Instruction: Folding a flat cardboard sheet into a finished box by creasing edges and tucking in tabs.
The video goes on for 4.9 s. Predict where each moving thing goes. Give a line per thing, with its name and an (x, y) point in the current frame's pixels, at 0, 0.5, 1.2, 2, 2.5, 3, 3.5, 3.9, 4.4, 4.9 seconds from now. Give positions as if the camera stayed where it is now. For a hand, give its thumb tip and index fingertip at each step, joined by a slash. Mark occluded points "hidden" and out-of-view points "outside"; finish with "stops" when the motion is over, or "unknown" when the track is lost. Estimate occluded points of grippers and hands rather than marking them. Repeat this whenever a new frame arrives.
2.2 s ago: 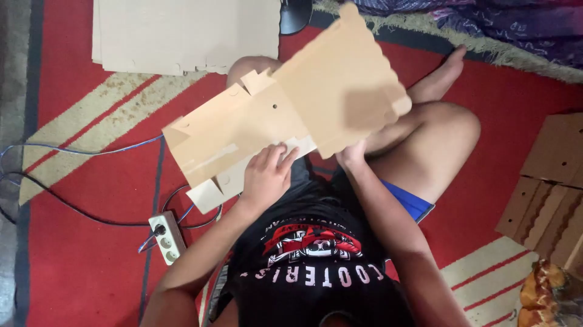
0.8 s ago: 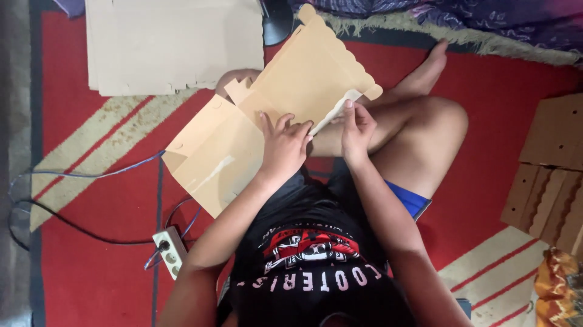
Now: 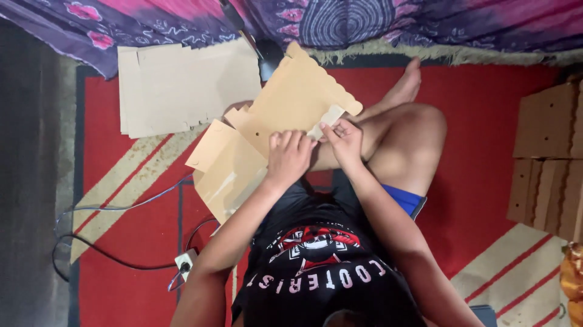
brown die-cut cardboard box blank: (264, 141) (258, 144) (259, 145) (260, 150) (265, 150) (266, 151) (269, 153) (272, 153) (344, 141) (357, 147)
left hand: (317, 142)/(307, 143) (302, 150)/(301, 148) (303, 150)/(306, 146) (297, 168)/(296, 165) (297, 173)/(296, 170) (304, 172)/(303, 170) (306, 174)/(304, 171) (316, 180)/(304, 162) (274, 166)/(260, 158) (320, 215)/(317, 183)
right hand: (322, 125)/(324, 127) (314, 127)/(318, 132) (331, 112)/(323, 122) (339, 152)/(341, 137) (348, 146)/(351, 143) (355, 138)/(370, 126) (353, 146)/(357, 138) (364, 148)/(368, 150) (481, 128)/(471, 130) (371, 180)/(372, 156)

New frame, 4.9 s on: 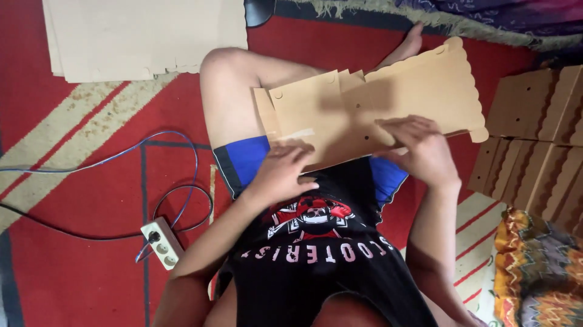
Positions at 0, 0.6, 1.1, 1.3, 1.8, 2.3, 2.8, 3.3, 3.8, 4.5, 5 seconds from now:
brown die-cut cardboard box blank: (363, 116) (361, 101) (391, 127) (416, 110) (458, 126) (511, 101) (450, 109) (482, 105) (438, 71) (363, 85) (283, 98)
left hand: (314, 185)/(313, 152) (309, 147)/(318, 143) (291, 227)/(284, 154) (312, 236)/(316, 153) (336, 222)/(348, 185) (365, 171)/(371, 135) (288, 77)/(273, 28) (231, 11)/outside outside outside outside
right hand: (376, 152)/(381, 126) (373, 134)/(375, 131) (452, 136)/(452, 132) (499, 114)/(507, 97) (572, 123)/outside outside outside outside (523, 93)/(530, 61) (450, 81)/(541, 5) (453, 4)/outside

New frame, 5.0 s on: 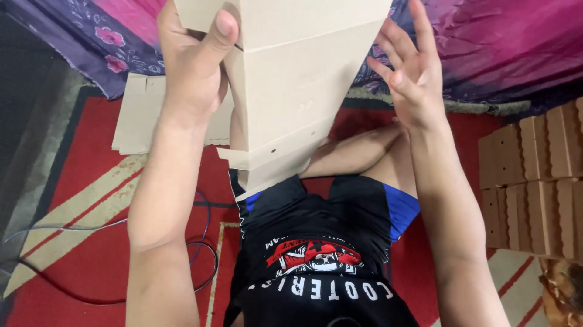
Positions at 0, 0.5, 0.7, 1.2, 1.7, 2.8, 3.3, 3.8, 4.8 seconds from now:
brown die-cut cardboard box blank: (296, 123) (298, 129) (299, 123) (290, 117) (268, 151) (285, 151) (284, 153) (283, 156) (284, 160)
left hand: (226, 28)/(225, 9) (217, 19)/(211, 12) (231, 29)/(219, 12) (234, 79)/(229, 61) (304, 190)/(287, 178) (307, 189)/(305, 192) (313, 190)/(310, 198) (314, 194)/(319, 197) (326, 199)/(324, 191)
right hand: (391, 85)/(414, 5) (385, 67)/(419, 12) (379, 65)/(408, 39) (368, 104)/(362, 91) (304, 166)/(295, 164) (322, 184)/(342, 155) (319, 184)/(329, 162) (319, 181)/(318, 186) (330, 200)/(332, 204)

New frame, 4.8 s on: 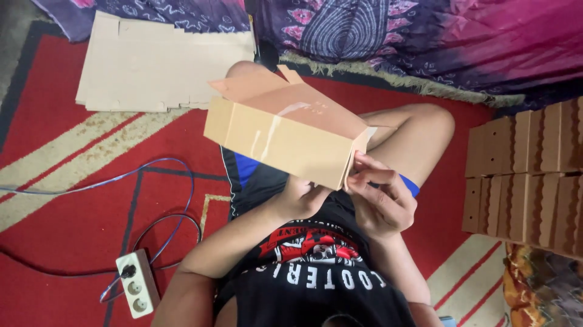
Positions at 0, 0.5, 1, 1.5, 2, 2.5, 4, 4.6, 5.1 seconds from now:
brown die-cut cardboard box blank: (296, 132) (293, 137) (300, 146) (303, 129) (333, 121) (331, 104) (332, 105) (340, 101) (357, 115)
left hand: (335, 177)/(334, 168) (339, 180)/(334, 169) (350, 191)/(336, 176) (346, 187)/(333, 189) (348, 180)/(333, 197) (326, 161)/(332, 168) (362, 160)/(358, 163) (362, 144)/(361, 141) (336, 133)/(330, 121)
right hand: (345, 179)/(348, 183) (346, 197)/(355, 193) (359, 203)/(365, 201) (341, 184)/(347, 175) (342, 192)/(385, 163) (331, 165)/(366, 152) (354, 162)/(366, 158) (373, 151)/(376, 153) (413, 150)/(415, 148)

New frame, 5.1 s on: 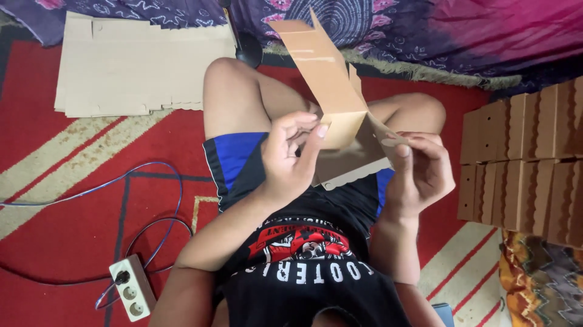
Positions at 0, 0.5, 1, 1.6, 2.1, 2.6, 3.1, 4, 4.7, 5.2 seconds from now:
brown die-cut cardboard box blank: (342, 109) (327, 108) (310, 120) (278, 106) (299, 93) (304, 124) (300, 124) (303, 125) (319, 119) (371, 138)
left hand: (321, 128)/(314, 116) (318, 147)/(311, 132) (282, 162)/(261, 132) (245, 173)/(223, 149) (219, 171)/(202, 141) (219, 155)/(205, 137) (305, 150)/(296, 123) (268, 121)/(252, 96) (279, 120)/(255, 94) (290, 144)/(273, 115)
right hand: (401, 143)/(403, 140) (378, 139)/(377, 150) (317, 181)/(315, 188) (339, 163)/(439, 154) (358, 143)/(372, 125) (358, 162)/(335, 147) (334, 165)/(318, 141) (352, 156)/(370, 119) (421, 136)/(442, 109) (456, 169)/(495, 145)

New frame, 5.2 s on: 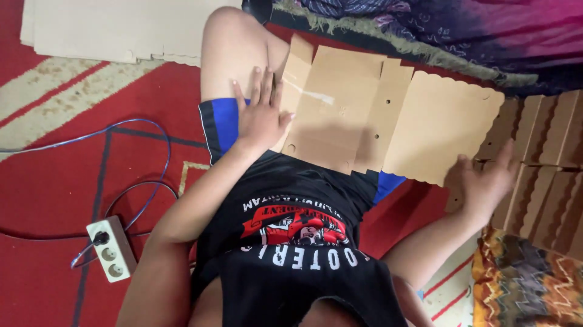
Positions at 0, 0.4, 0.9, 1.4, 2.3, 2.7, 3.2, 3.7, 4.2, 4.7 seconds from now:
brown die-cut cardboard box blank: (381, 118) (382, 116) (378, 117) (379, 116) (345, 115) (291, 106) (295, 107) (296, 106) (298, 109) (348, 119)
left hand: (292, 114)/(277, 79) (284, 108)/(277, 74) (268, 94)/(269, 76) (263, 90)/(280, 79) (242, 94)/(246, 56) (249, 109)/(241, 73) (278, 97)/(269, 63) (270, 92)/(256, 56) (258, 94)/(241, 60) (308, 108)/(303, 69)
right hand: (462, 160)/(511, 141) (402, 111)/(427, 91) (387, 116)/(423, 92) (392, 112)/(421, 91) (335, 129)/(350, 99) (303, 121)/(308, 87) (293, 106)/(299, 77) (346, 98)/(359, 73) (381, 97)/(399, 64) (452, 133)/(483, 105)

